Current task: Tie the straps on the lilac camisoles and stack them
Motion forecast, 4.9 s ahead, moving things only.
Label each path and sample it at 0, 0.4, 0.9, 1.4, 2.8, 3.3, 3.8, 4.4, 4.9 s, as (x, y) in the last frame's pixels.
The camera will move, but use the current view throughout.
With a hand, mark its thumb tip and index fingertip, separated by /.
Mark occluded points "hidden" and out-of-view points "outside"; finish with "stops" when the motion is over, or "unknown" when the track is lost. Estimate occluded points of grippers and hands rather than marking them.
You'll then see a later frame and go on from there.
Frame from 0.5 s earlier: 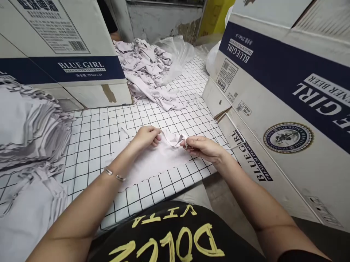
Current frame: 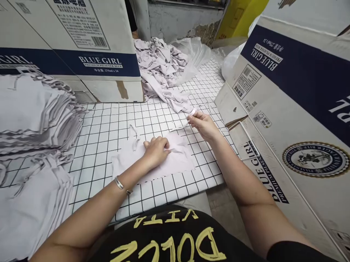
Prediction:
lilac camisole: (153, 156) (153, 161) (151, 162) (150, 162) outside outside outside stops
lilac camisole: (175, 98) (175, 98) (175, 98) (175, 98) (175, 98) (175, 98) (167, 93) (183, 136) (175, 122)
right hand: (186, 119)/(188, 121) (170, 136)/(174, 137) (168, 144)/(174, 145) (169, 145)/(175, 145) (12, 119)/(8, 114) (29, 227)/(31, 225) (161, 108)/(164, 104) (188, 124)/(193, 125) (179, 108)/(180, 98)

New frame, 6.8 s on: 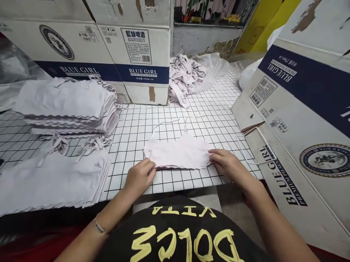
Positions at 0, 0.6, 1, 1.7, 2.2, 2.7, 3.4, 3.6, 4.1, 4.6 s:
lilac camisole: (178, 153) (176, 160) (175, 156) (171, 160) (170, 159) (162, 169) (159, 169) (158, 169) (157, 169) (163, 167)
left hand: (153, 169)/(155, 171) (160, 128)/(155, 126) (151, 100)/(154, 98) (163, 122)/(163, 126) (155, 136)/(154, 137) (161, 127)/(164, 139) (157, 142)/(160, 143) (162, 150)/(166, 145) (149, 139)/(150, 139) (160, 158)/(156, 158)
right hand: (214, 160)/(209, 162) (155, 195)/(147, 172) (157, 196)/(148, 174) (154, 116)/(156, 121) (174, 107)/(170, 105) (164, 140)/(165, 132) (167, 152)/(167, 143) (168, 151)/(166, 142) (179, 166)/(182, 165) (159, 130)/(163, 131)

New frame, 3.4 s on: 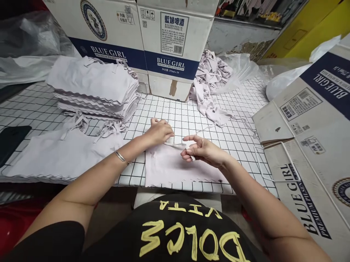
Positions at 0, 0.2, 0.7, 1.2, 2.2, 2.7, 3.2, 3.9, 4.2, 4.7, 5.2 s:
lilac camisole: (180, 166) (180, 166) (177, 163) (183, 165) (181, 165) (181, 165) (181, 166) (173, 165) (177, 165) (178, 159) (185, 163)
left hand: (174, 137)/(175, 139) (177, 147)/(181, 142) (165, 132)/(165, 132) (173, 154)/(169, 153) (173, 153)/(173, 155) (176, 154)/(173, 156) (175, 155)/(173, 156) (160, 161)/(153, 157) (164, 182)/(168, 162) (207, 194)/(213, 172) (206, 146)/(215, 155)
right hand: (186, 150)/(185, 141) (187, 150)/(184, 139) (196, 167)/(197, 166) (179, 126)/(181, 127) (178, 148)/(182, 149) (179, 150)/(180, 152) (179, 151)/(179, 153) (176, 147)/(178, 142) (198, 154)/(197, 144) (194, 123)/(195, 124) (211, 129)/(206, 124)

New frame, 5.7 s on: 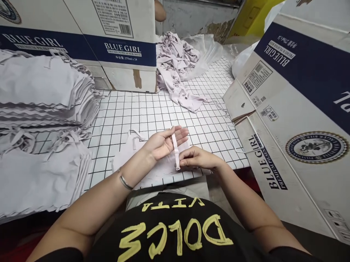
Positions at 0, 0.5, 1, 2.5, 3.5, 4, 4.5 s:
lilac camisole: (156, 164) (156, 160) (155, 160) (151, 163) (10, 183) (5, 179) (5, 179)
left hand: (176, 130)/(180, 127) (168, 145)/(163, 143) (169, 148)/(167, 150) (120, 177)/(115, 182) outside unknown
right hand: (179, 166)/(177, 166) (180, 135)/(183, 137) (173, 141)/(175, 143) (189, 149)/(192, 149) (59, 188)/(56, 186) (122, 141)/(121, 138) (190, 118)/(195, 119)

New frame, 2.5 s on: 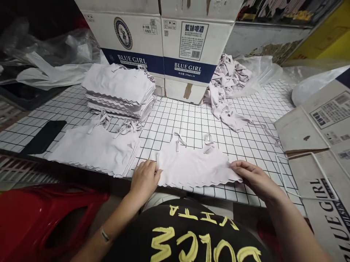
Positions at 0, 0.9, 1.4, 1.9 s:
lilac camisole: (194, 166) (99, 145) (104, 141) (104, 141)
left hand: (159, 168)/(155, 171) (57, 143)/(65, 135) unknown
right hand: (230, 167)/(232, 168) (122, 160)/(120, 157) (168, 139)/(168, 136) (234, 136)/(239, 138)

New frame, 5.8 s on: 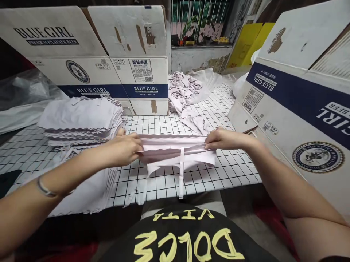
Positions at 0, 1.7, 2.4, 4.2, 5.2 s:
lilac camisole: (176, 151) (163, 143) (162, 156) (174, 178) (175, 174)
right hand: (206, 148)/(212, 152) (185, 137)/(186, 136) (177, 162)/(176, 162) unknown

